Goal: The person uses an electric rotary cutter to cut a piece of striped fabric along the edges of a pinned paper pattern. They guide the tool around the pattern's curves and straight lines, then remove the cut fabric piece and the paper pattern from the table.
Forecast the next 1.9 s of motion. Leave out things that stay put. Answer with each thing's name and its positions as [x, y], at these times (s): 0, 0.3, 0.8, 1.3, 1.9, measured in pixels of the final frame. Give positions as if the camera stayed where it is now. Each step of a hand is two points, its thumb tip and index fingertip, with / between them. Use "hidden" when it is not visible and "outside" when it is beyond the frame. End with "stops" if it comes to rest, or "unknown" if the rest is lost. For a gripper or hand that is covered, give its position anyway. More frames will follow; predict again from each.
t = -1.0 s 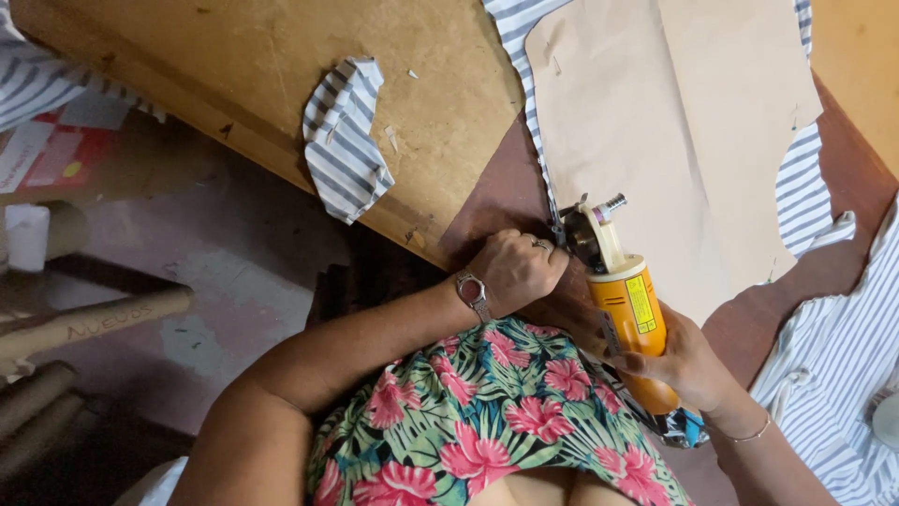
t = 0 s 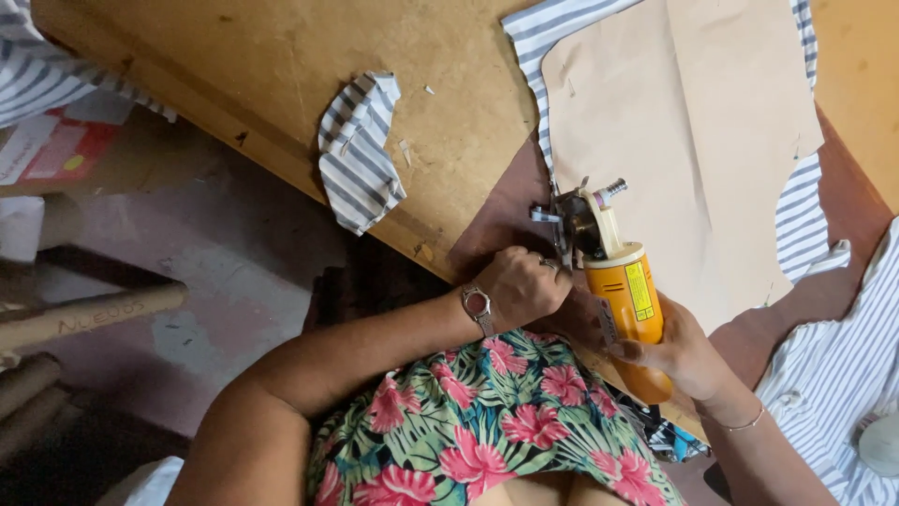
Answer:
yellow electric rotary cutter: [622, 295] [620, 286] [614, 266] [633, 223] outside
thin strip of striped fabric: [562, 250] [560, 246] [557, 238] [564, 275] [464, 133]
left hand: [552, 278]/[553, 287] [552, 276]/[553, 284] [546, 277]/[549, 282] [533, 280]/[524, 284] [559, 224]/[565, 171]
right hand: [609, 356]/[605, 312] [612, 347]/[605, 301] [606, 324]/[597, 279] [639, 301]/[600, 245] outside/[842, 450]

